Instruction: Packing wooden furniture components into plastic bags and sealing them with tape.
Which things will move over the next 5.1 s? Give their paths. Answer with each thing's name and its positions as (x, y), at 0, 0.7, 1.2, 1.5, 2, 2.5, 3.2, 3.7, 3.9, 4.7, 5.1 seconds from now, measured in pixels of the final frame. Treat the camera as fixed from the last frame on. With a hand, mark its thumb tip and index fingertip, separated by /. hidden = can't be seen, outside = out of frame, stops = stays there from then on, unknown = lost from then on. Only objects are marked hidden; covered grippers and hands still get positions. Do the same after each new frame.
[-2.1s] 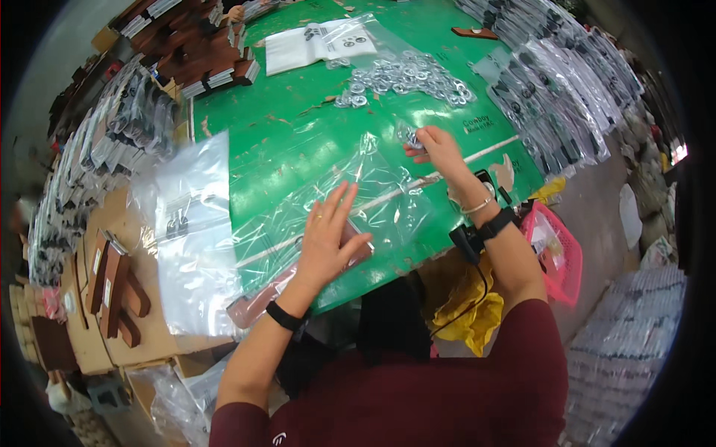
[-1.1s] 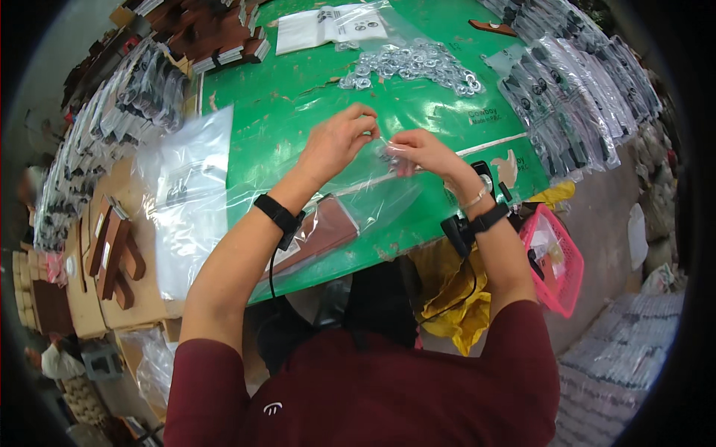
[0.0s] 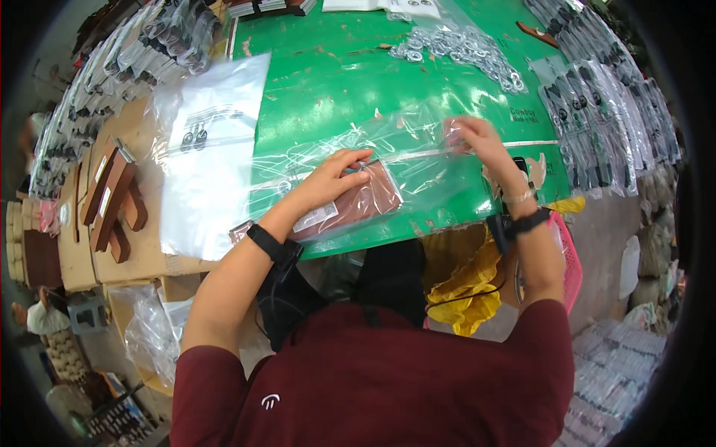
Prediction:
brown wooden furniture leg: (322, 210) (325, 209) (321, 212) (320, 210) (323, 210) (316, 223) stops
clear plastic bag: (352, 179) (355, 177) (353, 178) (355, 177) (355, 178) (316, 195) (314, 204) (314, 204) (314, 204) (313, 204) (312, 216)
left hand: (367, 177)/(370, 155) (357, 159)/(362, 135) (395, 177)/(394, 173) (394, 178)/(392, 175) (388, 163)/(398, 157) (353, 137)/(355, 129) (351, 197)/(350, 191) (352, 204)/(351, 192) (351, 207)/(350, 195) (342, 202)/(333, 177) (341, 200)/(329, 188)
right hand: (444, 144)/(429, 137) (381, 201)/(381, 161) (410, 191)/(407, 162) (438, 168)/(460, 145) (443, 157)/(450, 154) (352, 197)/(359, 192) (329, 260)/(326, 221) (358, 146)/(341, 134) (351, 143)/(358, 132) (348, 136)/(362, 139) (381, 196)/(382, 184)

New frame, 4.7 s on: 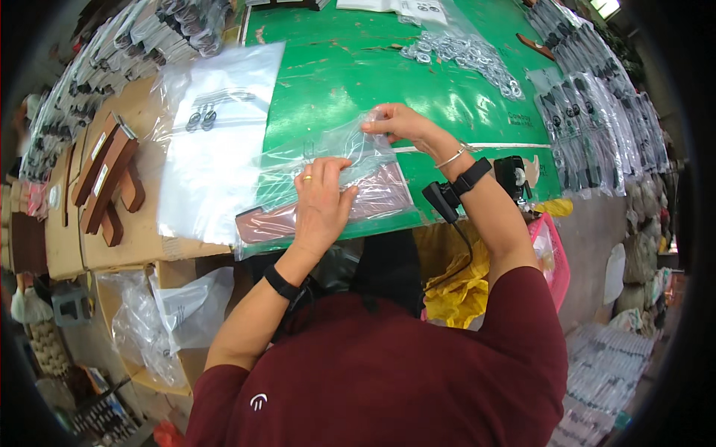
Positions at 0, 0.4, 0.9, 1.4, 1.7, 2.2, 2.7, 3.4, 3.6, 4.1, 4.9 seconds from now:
brown wooden furniture leg: (322, 212) (323, 212) (328, 212) (323, 211) (321, 216) (319, 206) (322, 208) (325, 203) (324, 202) (365, 203) (382, 195)
clear plastic bag: (322, 190) (323, 201) (328, 205) (324, 207) (322, 211) (319, 202) (322, 203) (325, 200) (325, 199) (362, 198) (381, 192)
left hand: (353, 189)/(347, 163) (352, 186)/(342, 174) (356, 202)/(354, 185) (362, 205)/(378, 195) (361, 222)/(377, 206) (365, 216)/(373, 201) (371, 197)/(368, 182) (369, 205)/(372, 181) (360, 211)/(372, 179) (394, 214)/(409, 185) (401, 203)/(414, 174)
right hand: (360, 128)/(371, 132) (393, 184)/(393, 173) (391, 217)/(390, 192) (390, 215)/(391, 199) (389, 215)/(389, 205) (390, 211)/(390, 204) (390, 183)/(392, 181) (387, 207)/(393, 175) (384, 207)/(392, 174) (500, 186)/(520, 181) (503, 214)/(504, 207)

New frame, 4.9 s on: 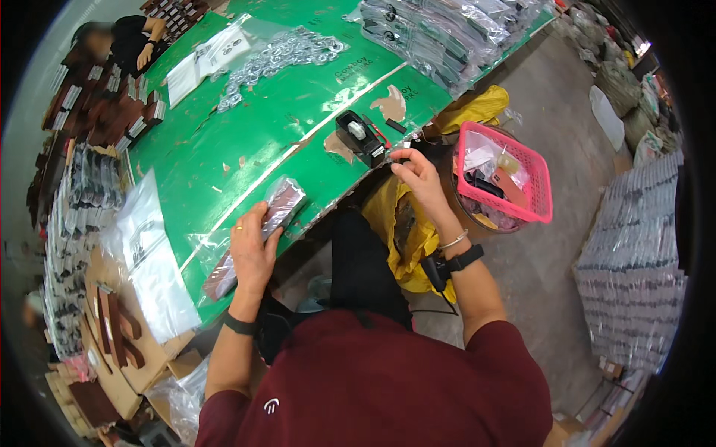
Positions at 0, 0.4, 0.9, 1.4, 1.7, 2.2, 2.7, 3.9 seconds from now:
brown wooden furniture leg: (253, 239) (256, 239) (258, 240) (262, 243) (269, 252) (268, 253) (271, 251) (267, 236)
clear plastic bag: (251, 237) (254, 237) (254, 239) (258, 241) (266, 247) (264, 250) (268, 249) (263, 234)
strip of clear tape: (388, 155) (383, 154) (391, 152) (390, 180) (323, 158) (295, 188) (319, 210) (311, 207)
left hand: (278, 231)/(265, 206) (280, 232)/(266, 205) (284, 228)/(273, 201) (286, 231)/(275, 204) (296, 236)/(294, 213) (303, 236)/(301, 212) (306, 235)/(304, 215) (296, 221)/(280, 195)
right hand: (391, 168)/(391, 159) (383, 159)/(388, 160) (392, 156)/(395, 160) (391, 186)/(391, 188) (324, 161)/(327, 164) (293, 186)/(306, 184) (320, 209)/(332, 208) (312, 209)/(327, 198)

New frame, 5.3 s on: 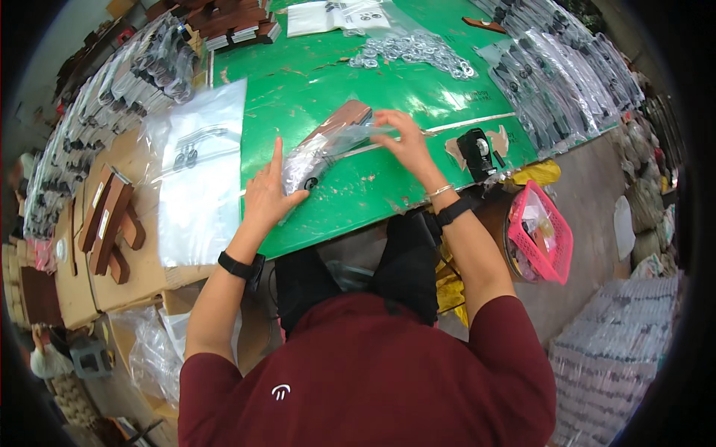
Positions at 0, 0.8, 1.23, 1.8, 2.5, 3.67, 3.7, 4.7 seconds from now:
brown wooden furniture leg: (324, 145) (314, 171) (315, 171) (326, 170) (325, 175) (322, 167) (322, 167) (322, 161)
clear plastic bag: (327, 149) (317, 172) (315, 174) (326, 170) (325, 175) (322, 167) (322, 167) (322, 158)
left hand: (302, 191)/(275, 135) (356, 174)/(354, 148) (358, 173)/(357, 164) (305, 169)/(296, 146) (298, 169)/(296, 150) (315, 147)/(307, 150) (315, 147)/(307, 151) (296, 133)/(299, 137)
right hand: (375, 135)/(380, 116) (400, 146)/(403, 134) (382, 173)/(384, 155) (384, 135)/(388, 135) (376, 131)/(383, 136) (380, 131)/(382, 137) (380, 131)/(382, 137) (353, 123)/(359, 118)

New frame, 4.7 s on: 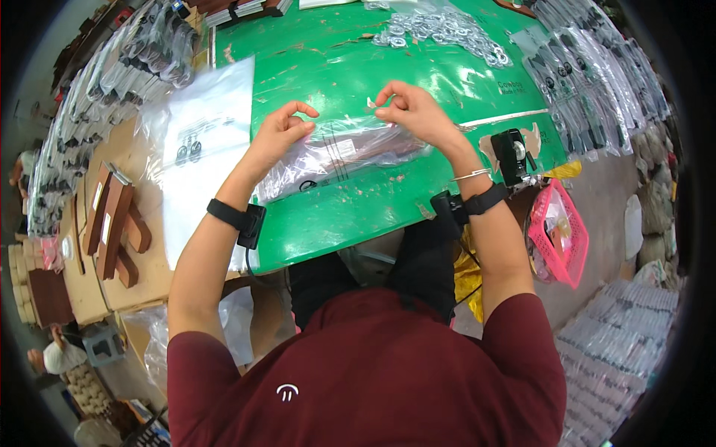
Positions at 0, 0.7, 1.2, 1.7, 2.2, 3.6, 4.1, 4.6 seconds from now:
brown wooden furniture leg: (341, 154) (341, 156) (337, 152) (337, 155) (335, 163) (369, 163) (373, 158) (380, 159)
clear plastic bag: (341, 151) (341, 156) (337, 152) (337, 155) (335, 163) (369, 163) (373, 158) (380, 159)
left hand: (312, 123)/(315, 127) (321, 140)/(315, 144) (321, 132)/(319, 134) (322, 133)/(319, 142) (325, 141)/(320, 148) (353, 180)/(342, 143) (369, 181)/(382, 154) (365, 181)/(376, 160)
right hand: (377, 112)/(383, 105) (385, 136)/(390, 127) (372, 118)/(385, 120) (370, 116)/(381, 121) (375, 122)/(384, 125) (383, 151)/(392, 140) (382, 149)/(393, 139) (504, 160)/(529, 149)

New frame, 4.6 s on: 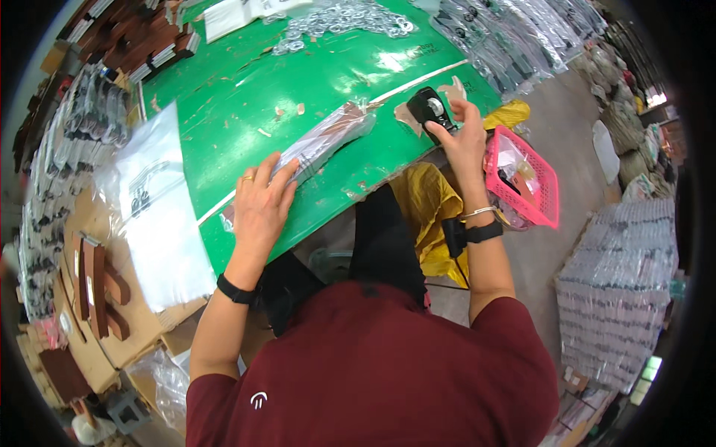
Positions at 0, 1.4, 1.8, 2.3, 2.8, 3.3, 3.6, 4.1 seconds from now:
brown wooden furniture leg: (299, 160) (302, 157) (302, 157) (300, 160) (307, 170) stops
clear plastic bag: (299, 160) (302, 157) (302, 157) (300, 160) (307, 170) stops
strip of clear tape: hidden (453, 136) (455, 141) (446, 145) (353, 145) (314, 155) (314, 156) hidden
left hand: (292, 184)/(295, 162) (287, 187)/(292, 163) (287, 188)/(293, 165) (288, 188)/(292, 167) (304, 192)/(313, 168) (310, 191)/(321, 168) (310, 192)/(319, 168) (308, 186)/(315, 167)
right hand: (430, 122)/(453, 104) (456, 141)/(451, 140) (457, 144)/(454, 145) (442, 146)/(446, 154) (357, 151)/(365, 149) (318, 151)/(323, 153) (325, 160)/(324, 156) (341, 173)/(344, 159)

